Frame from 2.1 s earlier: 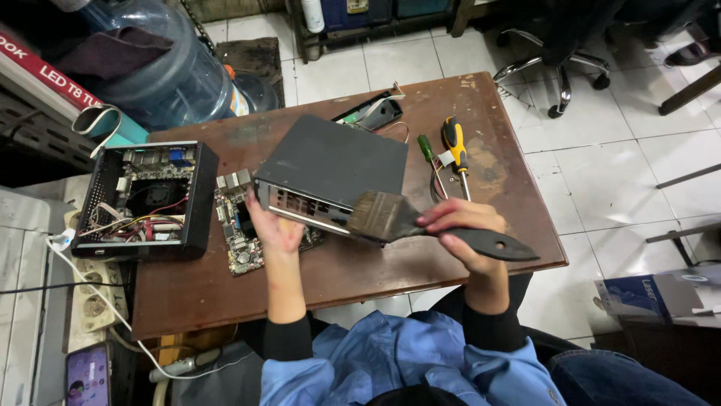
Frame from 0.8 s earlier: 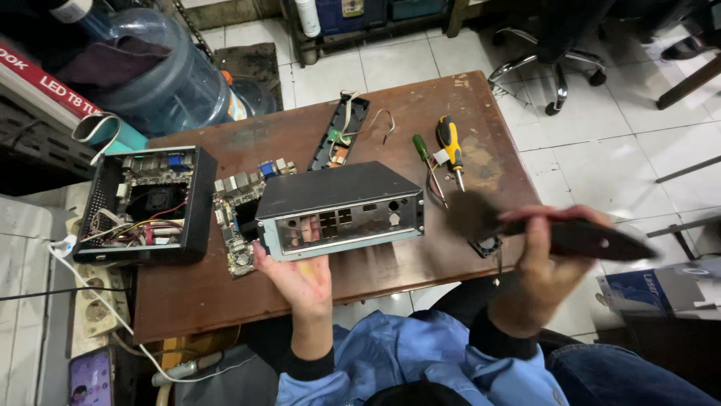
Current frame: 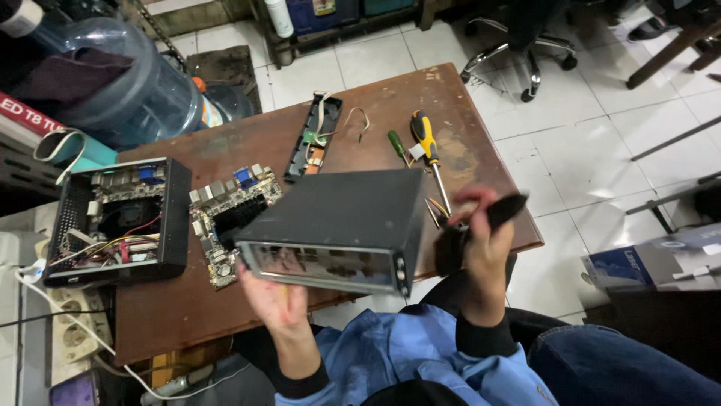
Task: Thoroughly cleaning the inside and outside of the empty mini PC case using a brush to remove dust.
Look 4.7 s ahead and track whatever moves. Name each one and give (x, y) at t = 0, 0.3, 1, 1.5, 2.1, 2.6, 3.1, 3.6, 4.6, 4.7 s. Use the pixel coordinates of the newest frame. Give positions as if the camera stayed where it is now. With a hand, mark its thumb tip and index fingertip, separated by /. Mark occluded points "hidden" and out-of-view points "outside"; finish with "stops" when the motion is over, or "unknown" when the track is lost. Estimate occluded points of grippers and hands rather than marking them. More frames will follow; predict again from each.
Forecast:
empty black mini PC case: (336, 231) (353, 218) (337, 207) (334, 214) (324, 212) (315, 206) (328, 197) stops
dark-handled paintbrush: (479, 223) (450, 203) (419, 188) (472, 188) (528, 163) (541, 194) (523, 229) (508, 257) (446, 155) (434, 159)
left hand: (239, 249)/(254, 231) (260, 227)/(271, 213) (295, 316)/(244, 287) (297, 254)/(281, 231) (290, 272)/(244, 223) (232, 190)/(244, 187) (267, 177)/(267, 171) (271, 184)/(263, 170) stops
right hand: (479, 208)/(471, 192) (428, 182)/(439, 162) (386, 173)/(410, 165) (466, 196)/(476, 163) (570, 173)/(565, 154) (607, 222)/(589, 206) (704, 299)/outside (558, 241)/(563, 243) (483, 158)/(474, 156) (467, 156)/(459, 155)

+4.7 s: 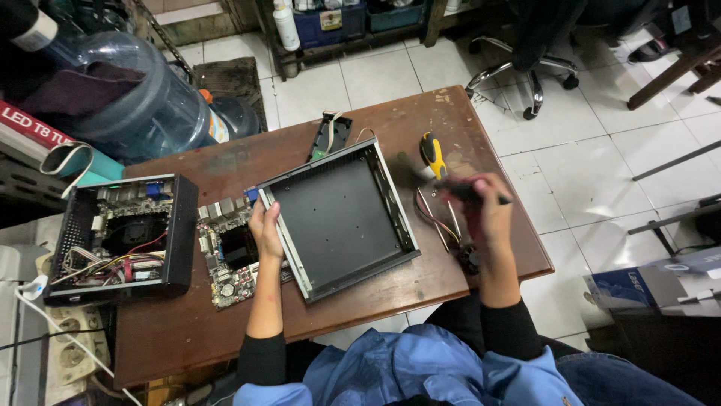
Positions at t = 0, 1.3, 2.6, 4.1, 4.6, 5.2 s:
dark-handled paintbrush: (448, 185) (392, 249) (345, 266) (370, 205) (331, 259) (395, 254)
right hand: (483, 183)/(473, 181) (379, 261)/(383, 258) (356, 304)/(327, 294) (361, 240)/(356, 232) (344, 282)/(331, 275) (397, 262)/(389, 251)

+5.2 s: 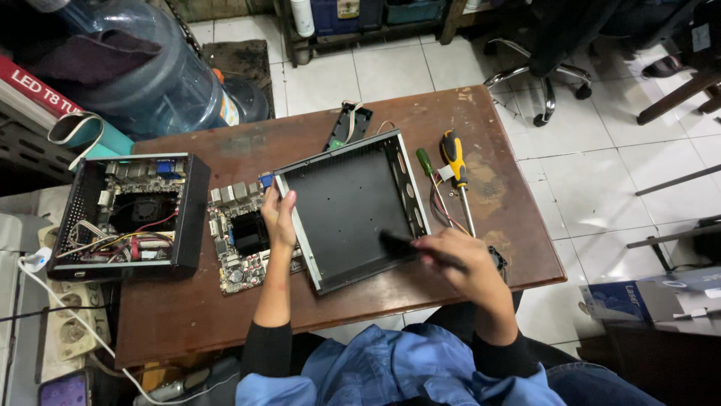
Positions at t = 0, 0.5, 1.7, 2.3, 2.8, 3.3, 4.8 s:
dark-handled paintbrush: (419, 250) (369, 262) (372, 254) (501, 203) (499, 206) (499, 212) (495, 210)
right hand: (420, 259)/(413, 246) (363, 267)/(359, 259) (389, 242)/(382, 242) (499, 225)/(499, 211) (506, 241)/(496, 216) (507, 253)/(497, 209) (409, 266)/(412, 247)

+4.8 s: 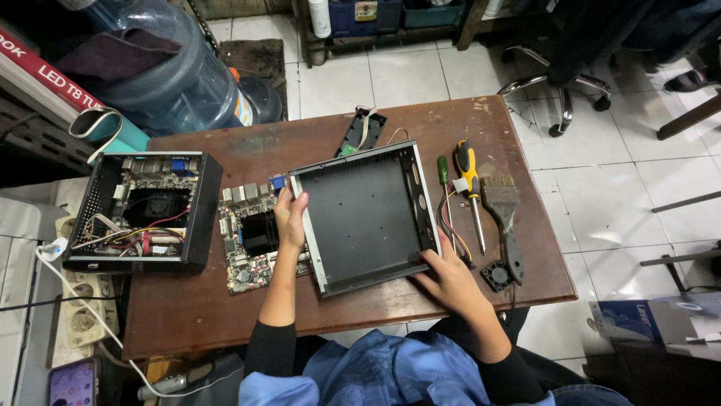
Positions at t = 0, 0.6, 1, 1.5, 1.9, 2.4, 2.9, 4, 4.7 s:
empty black mini PC case: (364, 219) (365, 218) (364, 218) (365, 221) (366, 220) (368, 220) (367, 220) (369, 219) (390, 232)
left hand: (304, 196)/(300, 180) (304, 195)/(301, 180) (303, 197)/(301, 183) (305, 194)/(297, 177) (304, 194)/(297, 177) (303, 194)/(295, 176) (303, 193)/(297, 176) (306, 194)/(299, 176) (343, 330)/(338, 311)
right hand: (415, 278)/(419, 260) (414, 277)/(420, 261) (410, 274)/(420, 259) (411, 275)/(423, 265) (411, 274)/(423, 265) (410, 275)/(426, 269) (411, 276)/(423, 268) (411, 276)/(429, 270) (447, 295)/(463, 275)

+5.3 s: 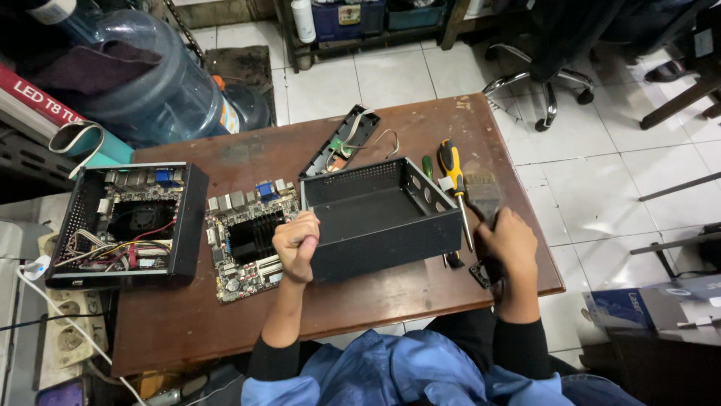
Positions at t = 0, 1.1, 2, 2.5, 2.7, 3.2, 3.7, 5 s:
empty black mini PC case: (381, 219) (377, 243) stops
dark-handled paintbrush: (490, 219) (504, 208) (491, 208) stops
loose motherboard with black heatsink: (255, 240) (255, 240) (255, 240) (252, 237) (252, 238) (240, 238) (227, 240) (231, 253)
left hand: (312, 237)/(314, 252) (351, 318)/(327, 314) (232, 280)/(196, 272) (240, 261)/(203, 265) (221, 258)/(212, 266) (191, 266)/(192, 263) (181, 281)/(170, 269) (205, 303)/(195, 289)
right hand: (480, 225)/(503, 222) (500, 215)/(514, 211) (485, 218)/(497, 199) stops

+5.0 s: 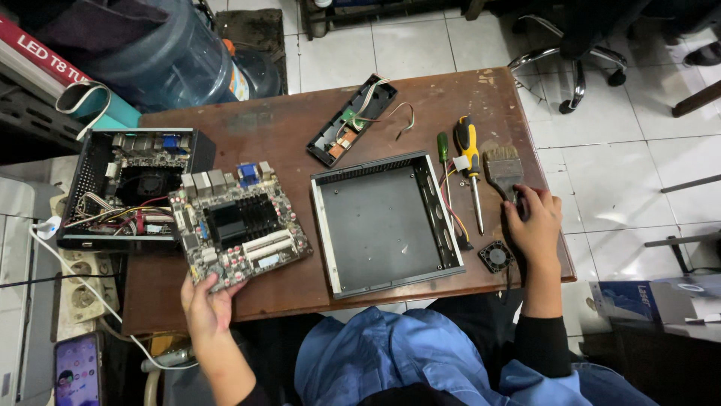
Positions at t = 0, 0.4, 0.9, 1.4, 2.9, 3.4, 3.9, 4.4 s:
loose motherboard with black heatsink: (241, 226) (266, 244) (265, 246) (265, 243) (264, 242) (269, 246) (258, 254) (259, 254)
left hand: (215, 274)/(204, 259) (226, 294)/(224, 277) (213, 280)/(208, 270) (221, 269)/(203, 253) (285, 261)/(259, 226) (301, 257)/(273, 218) (289, 265)/(279, 237) (290, 264)/(246, 224)

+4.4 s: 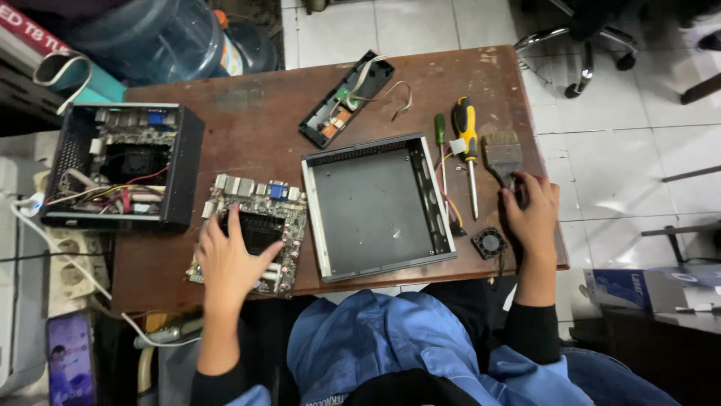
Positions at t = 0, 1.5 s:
left hand: (281, 247)/(235, 205) (165, 270)/(145, 264)
right hand: (502, 192)/(515, 175) (439, 223)/(436, 202)

